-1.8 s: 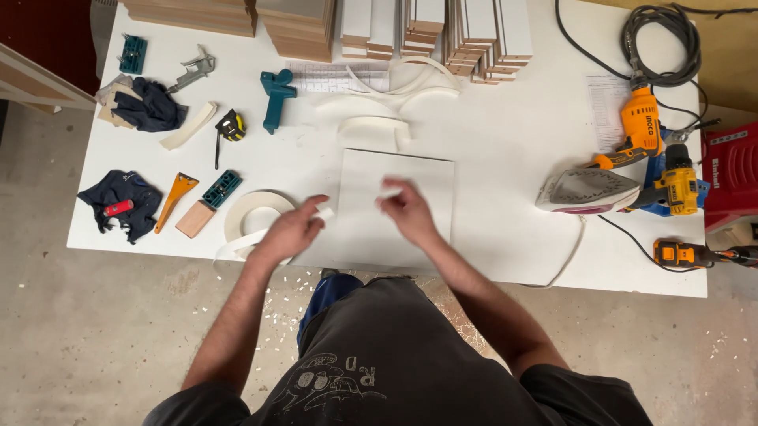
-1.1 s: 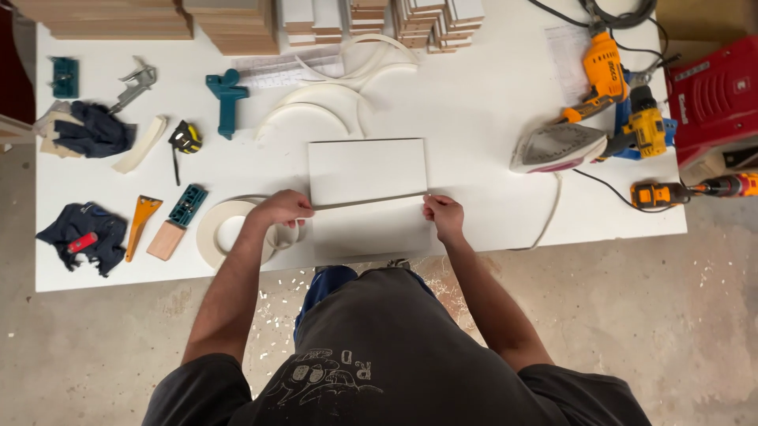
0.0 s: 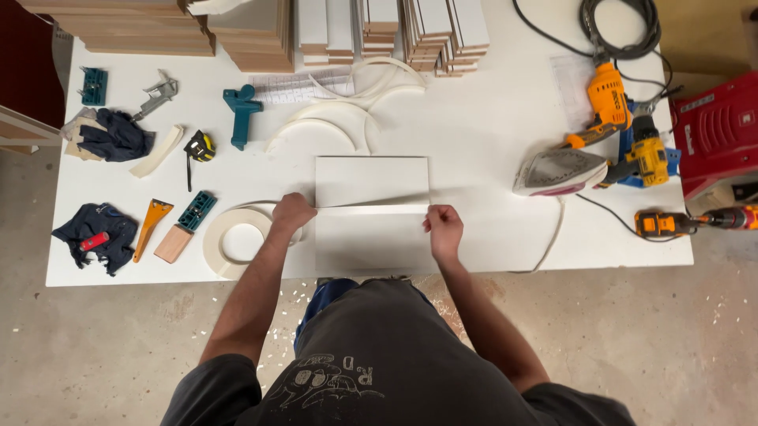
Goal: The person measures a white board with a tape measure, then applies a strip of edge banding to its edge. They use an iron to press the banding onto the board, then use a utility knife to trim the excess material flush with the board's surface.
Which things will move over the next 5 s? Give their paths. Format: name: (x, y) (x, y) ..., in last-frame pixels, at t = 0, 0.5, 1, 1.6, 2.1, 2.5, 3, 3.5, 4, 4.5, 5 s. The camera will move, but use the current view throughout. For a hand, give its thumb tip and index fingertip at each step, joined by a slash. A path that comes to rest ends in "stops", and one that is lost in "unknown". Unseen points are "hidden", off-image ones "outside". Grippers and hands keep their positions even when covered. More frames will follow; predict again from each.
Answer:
left hand: (310, 210)/(302, 213) (296, 209)/(292, 210) (330, 222)/(324, 217) (331, 218)/(333, 215) (324, 225)/(317, 226) (317, 220)/(311, 222) (309, 224)/(307, 224) (304, 216)/(303, 217) (269, 196)/(273, 192) (102, 259)/(110, 262) (377, 244)/(379, 243)
right hand: (432, 209)/(430, 213) (362, 256)/(363, 253) (344, 223)/(339, 210) (390, 229)/(386, 223) (414, 221)/(415, 217) (425, 218)/(427, 217) (430, 218)/(430, 219) (426, 212)/(424, 210) (386, 208)/(382, 207) (386, 230)/(380, 223) (371, 266)/(366, 256)

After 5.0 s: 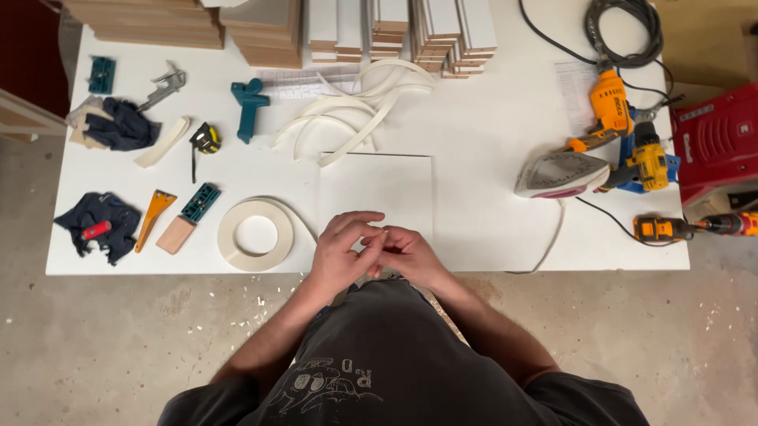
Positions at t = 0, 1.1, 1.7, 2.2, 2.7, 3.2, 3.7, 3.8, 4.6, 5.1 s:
left hand: (379, 236)/(381, 235) (327, 223)/(320, 220) (310, 218)/(308, 221) (309, 219)/(303, 220) (291, 201)/(290, 203) (337, 242)/(348, 216) (322, 219)/(317, 219) (316, 219)/(311, 221) (307, 211)/(305, 211) (306, 210)/(300, 210)
right hand: (372, 259)/(367, 249) (424, 218)/(425, 215) (430, 219)/(431, 216) (430, 219)/(430, 216) (378, 235)/(374, 231) (348, 241)/(346, 232) (410, 216)/(412, 215) (415, 216)/(416, 216) (429, 211)/(430, 211) (431, 207)/(429, 208)

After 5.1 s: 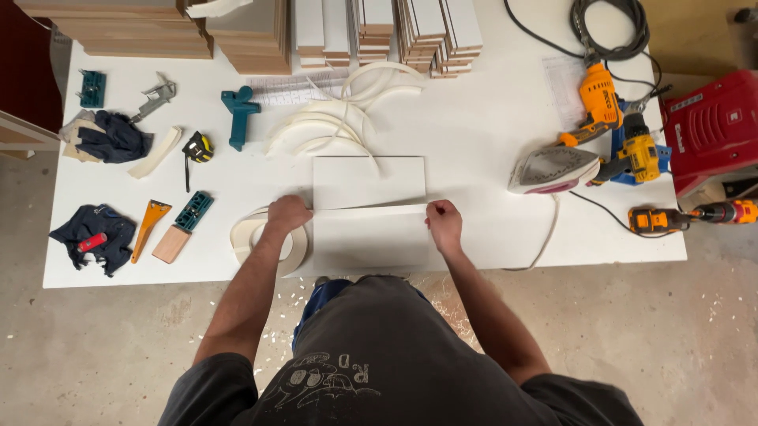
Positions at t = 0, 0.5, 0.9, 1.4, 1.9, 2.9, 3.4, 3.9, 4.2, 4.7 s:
roll of white edge banding: (268, 243) (263, 240) (258, 240) (249, 238) (229, 251) (58, 219) (29, 234) (55, 231) (60, 221) (58, 217)
dark navy cloth: (94, 235) (94, 235) (94, 235) (94, 235) (94, 235) (94, 235) (122, 219) (145, 235) (153, 232) (153, 232)
orange scraper: (150, 225) (150, 225) (150, 225) (150, 225) (150, 225) (150, 225) (173, 218) (188, 229) stops
left hand: (306, 215)/(300, 215) (304, 210)/(304, 198) (257, 245)/(228, 236) (269, 219)/(274, 202) (236, 237)/(237, 219) (160, 232)/(132, 213) (127, 276)/(121, 259) (107, 262)/(92, 246) (102, 253)/(89, 236) (101, 230)/(90, 217)
right hand: (430, 207)/(429, 208) (391, 204)/(390, 200) (336, 235)/(333, 225) (304, 221)/(304, 209) (271, 233)/(254, 206) (102, 207)/(117, 185) (83, 218)/(98, 207) (96, 219)/(118, 199) (112, 198)/(134, 198) (180, 134)/(187, 124)

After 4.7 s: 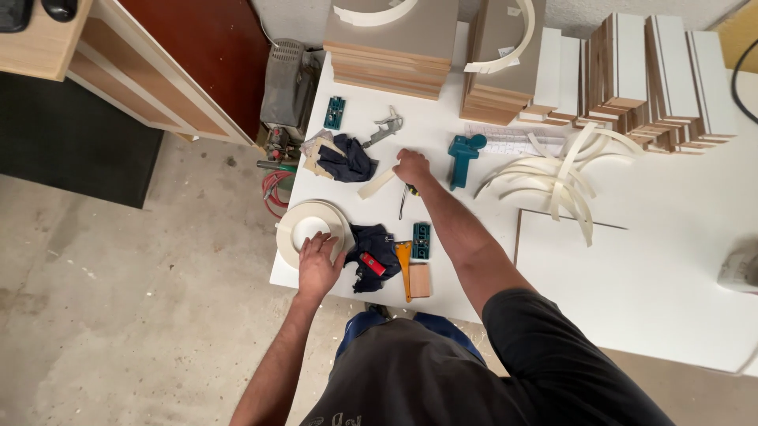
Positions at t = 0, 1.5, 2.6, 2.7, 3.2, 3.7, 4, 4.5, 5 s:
bunch of long edge banding strips: (559, 173) (559, 173) (559, 173) (559, 173) (559, 173) (559, 173) (559, 173) (563, 176) (539, 234)
short edge banding bundle: (379, 182) (509, 10) hidden hidden hidden (542, 38) stops
left hand: (345, 253)/(337, 239) (491, 35)/(481, 33) (533, 336)/(545, 337) (559, 369)/(538, 342) (515, 325)/(501, 308) (523, 309)/(508, 293) (545, 214)/(552, 191) (538, 186)/(539, 185) (533, 241)/(526, 239)
right hand: (393, 167)/(398, 158) (495, 273)/(495, 259) (504, 398)/(523, 354) (512, 377)/(532, 348) (636, 330)/(643, 323) (630, 320)/(641, 303) (627, 320)/(643, 303) (626, 286)/(641, 280) (558, 243)/(568, 217)

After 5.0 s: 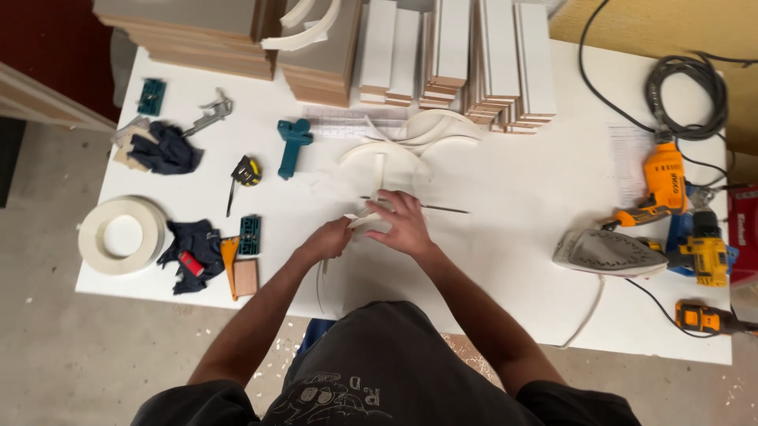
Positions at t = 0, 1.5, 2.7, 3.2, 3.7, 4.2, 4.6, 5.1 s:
bunch of long edge banding strips: (355, 222) (311, 243) (385, 240) (389, 253) (389, 246) (413, 232) (392, 245) (356, 237)
left hand: (350, 229)/(351, 227) (321, 240)/(324, 230) (390, 212)/(396, 210) (392, 215)/(406, 220) (395, 222)/(410, 234) (340, 193)/(346, 193) (385, 218)/(407, 241) (363, 229)/(371, 234)
right hand: (364, 232)/(367, 205) (415, 143)/(415, 140) (421, 254)/(414, 249) (388, 266)/(390, 274) (408, 237)/(416, 230) (441, 216)/(446, 219) (406, 206)/(411, 204) (411, 167)/(409, 157)

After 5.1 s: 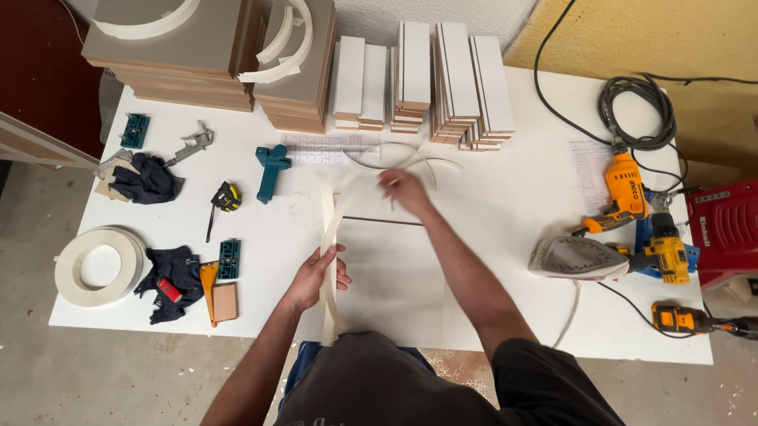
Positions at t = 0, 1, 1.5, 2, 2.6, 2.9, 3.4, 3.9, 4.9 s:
bunch of long edge banding strips: (328, 254) (316, 254) (311, 250) (314, 251) (345, 235) (374, 251) (407, 263) (407, 277) (361, 282)
left hand: (335, 246)/(344, 251) (322, 242)/(327, 244) (318, 244)/(324, 245) (320, 243)/(325, 244) (343, 226)/(354, 229) (371, 236)/(377, 241) (376, 243)/(387, 250) (397, 257)/(392, 261) (366, 272)/(364, 285)
right hand: (382, 186)/(379, 177) (419, 169)/(419, 155) (403, 153)/(400, 153) (402, 181)/(405, 176) (390, 208)/(394, 207) (372, 256)/(379, 254) (412, 260)/(416, 262) (407, 279)/(411, 279) (422, 228)/(424, 221)

